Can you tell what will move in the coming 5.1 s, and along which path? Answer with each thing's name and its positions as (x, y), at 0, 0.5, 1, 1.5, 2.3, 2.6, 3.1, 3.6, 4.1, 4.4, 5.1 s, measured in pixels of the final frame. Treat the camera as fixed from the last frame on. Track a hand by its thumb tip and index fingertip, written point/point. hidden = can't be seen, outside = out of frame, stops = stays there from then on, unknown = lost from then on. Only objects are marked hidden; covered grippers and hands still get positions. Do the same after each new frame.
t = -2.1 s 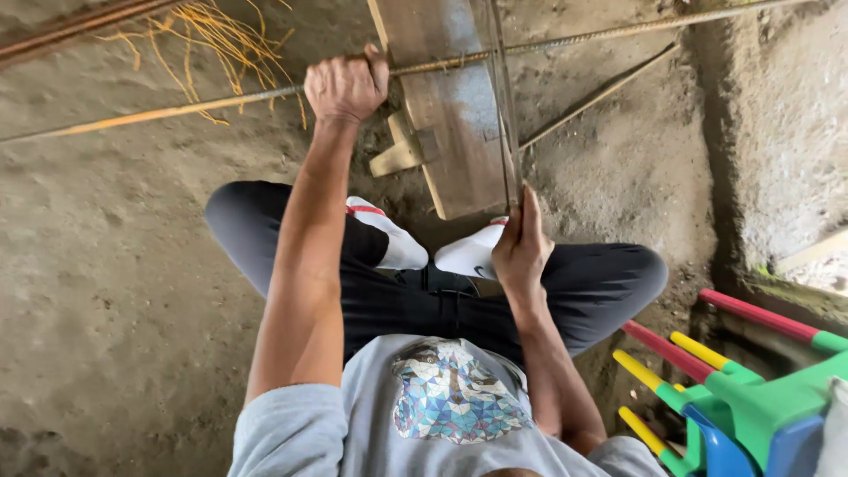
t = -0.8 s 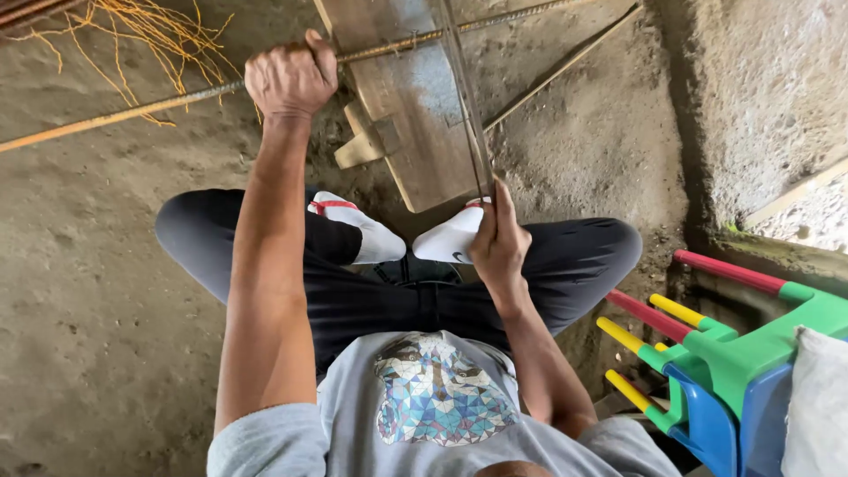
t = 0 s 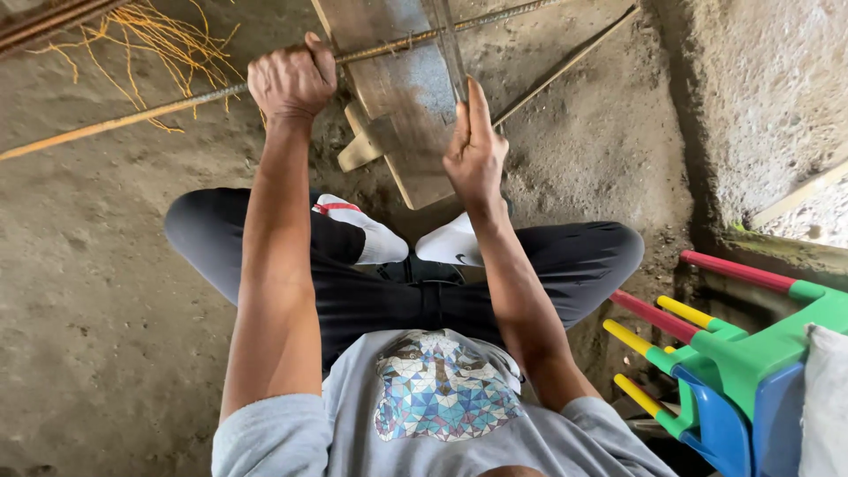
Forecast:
metal hacksaw: (448, 40) (454, 62) (459, 82) (460, 86) (449, 40) (457, 71) (452, 40) (449, 33) (446, 34) (461, 89) (456, 73)
left hand: (311, 37)/(308, 79) (313, 39)/(309, 79) (314, 37)/(312, 82) (316, 38)/(311, 80) (316, 38)/(308, 74) (320, 41)/(310, 72) (297, 21)/(295, 44) (289, 17)/(296, 49) (286, 17)/(295, 50) (288, 13)/(302, 47) (287, 18)/(305, 52)
right hand: (458, 117)/(471, 86) (470, 144)/(477, 116) (479, 183)/(489, 155) (487, 198)/(497, 173) (463, 120)/(475, 88) (481, 176)/(487, 150) (470, 135)/(479, 106) (462, 114)/(472, 84) (460, 103)/(470, 74) (485, 190)/(495, 165) (476, 170)/(485, 142)

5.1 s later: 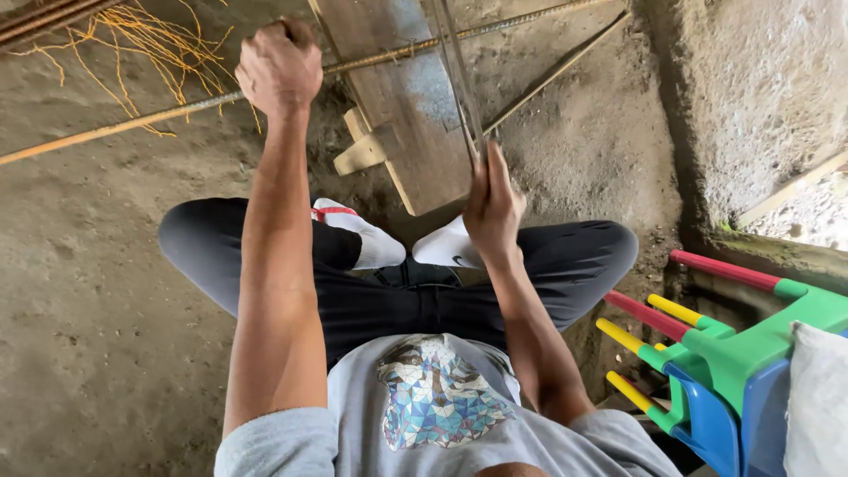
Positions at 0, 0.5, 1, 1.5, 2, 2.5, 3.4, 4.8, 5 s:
metal hacksaw: (458, 77) (463, 90) (463, 98) (461, 81) (456, 52) (450, 36) (462, 78) (456, 46) (460, 93)
right hand: (479, 174)/(487, 146) (489, 198)/(497, 172) (488, 202)/(498, 178) (484, 187)/(493, 162) (480, 152)/(489, 123) (466, 122)/(476, 94) (482, 174)/(487, 148) (479, 148)/(487, 119) (485, 199)/(495, 173)

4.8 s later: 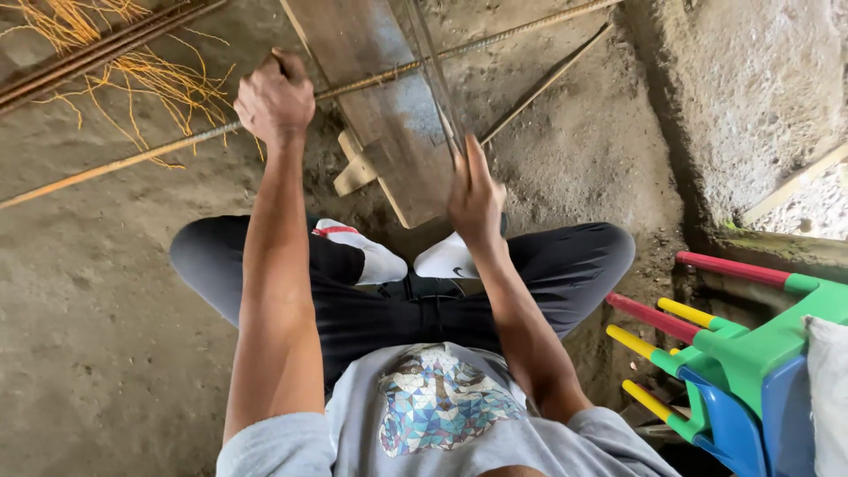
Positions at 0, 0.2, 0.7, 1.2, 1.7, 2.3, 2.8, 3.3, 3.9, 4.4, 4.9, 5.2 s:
metal hacksaw: (435, 73) (442, 115) (441, 110) (443, 116) (439, 104) (439, 106) (442, 106) (434, 82) (437, 88) (433, 66) (430, 58) (443, 104)
left hand: (276, 52)/(289, 82) (277, 58)/(291, 89) (276, 55)/(289, 89) (279, 58)/(293, 91) (277, 56)/(289, 89) (278, 56)/(294, 92) (276, 54)/(292, 89) (276, 57)/(290, 90) (301, 72)/(298, 108) (298, 73)/(297, 101) (298, 76)/(298, 101) (301, 79)/(302, 111)
right hand: (462, 165)/(469, 138) (472, 213)/(480, 188) (471, 207)/(479, 182) (475, 215)/(482, 191) (469, 204)/(477, 179) (469, 208)/(478, 183) (474, 206)/(481, 181) (464, 176)/(469, 150) (470, 190)/(473, 165) (457, 158)/(463, 133) (451, 138)/(455, 113) (471, 202)/(474, 181)

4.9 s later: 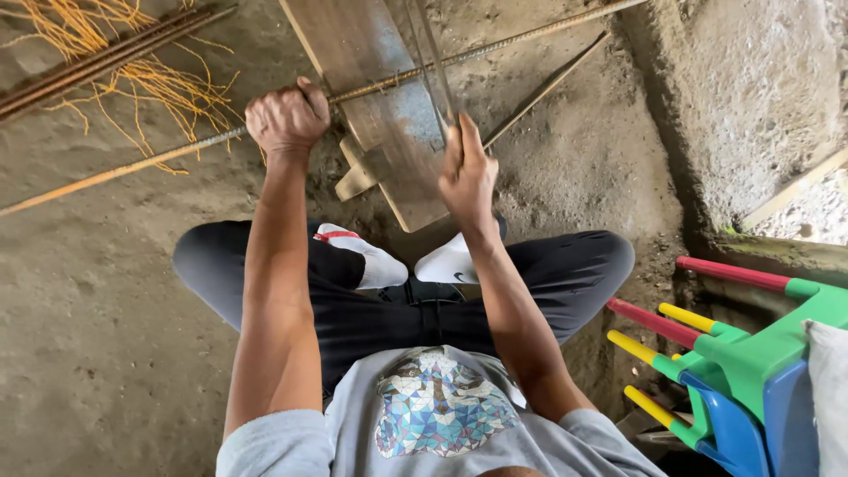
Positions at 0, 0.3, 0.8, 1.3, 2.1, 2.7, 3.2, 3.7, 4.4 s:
metal hacksaw: (431, 61) (443, 107) (448, 129) (445, 112) (437, 91) (438, 92) (442, 116) (446, 124) (443, 112)
right hand: (451, 141)/(456, 115) (472, 204)/(475, 183) (477, 224)/(484, 202) (473, 208)/(481, 186) (463, 173)/(468, 150) (466, 172)/(466, 152) (471, 214)/(478, 193) (476, 223)/(485, 202) (469, 198)/(473, 177)

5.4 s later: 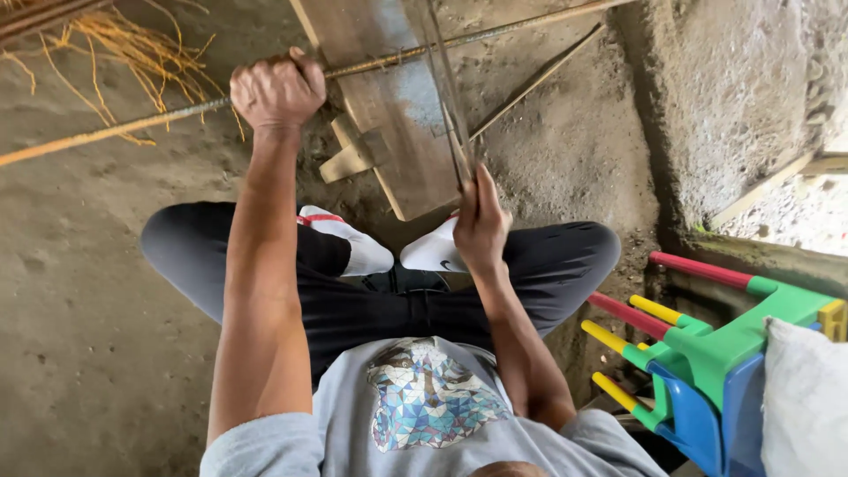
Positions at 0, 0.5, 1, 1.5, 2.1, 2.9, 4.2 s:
metal hacksaw: (445, 90) (442, 58) (442, 40) (439, 43) (438, 42) (451, 93) (453, 108)
right hand: (469, 190)/(474, 167) (468, 153)/(471, 129) (455, 107)/(458, 80) (453, 99)/(455, 75) (453, 101)/(454, 76) (477, 193)/(485, 172) (479, 210)/(488, 188)

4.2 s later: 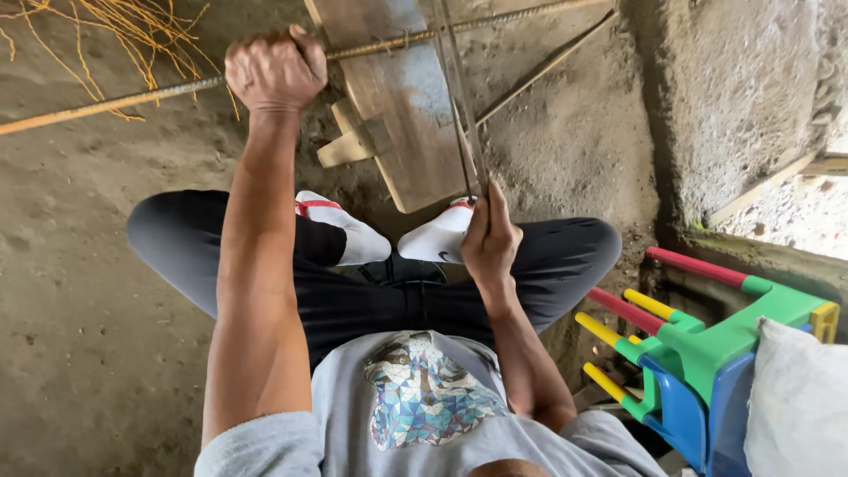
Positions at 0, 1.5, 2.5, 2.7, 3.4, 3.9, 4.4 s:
metal hacksaw: (460, 98) (455, 67) (448, 38) (456, 70) (456, 84) (452, 50) (449, 18)
right hand: (482, 206)/(492, 183) (474, 173)/(483, 146) (454, 101)/(465, 75) (475, 172)/(478, 147) (478, 190)/(487, 168) (471, 145)/(475, 121) (459, 92)/(468, 63)

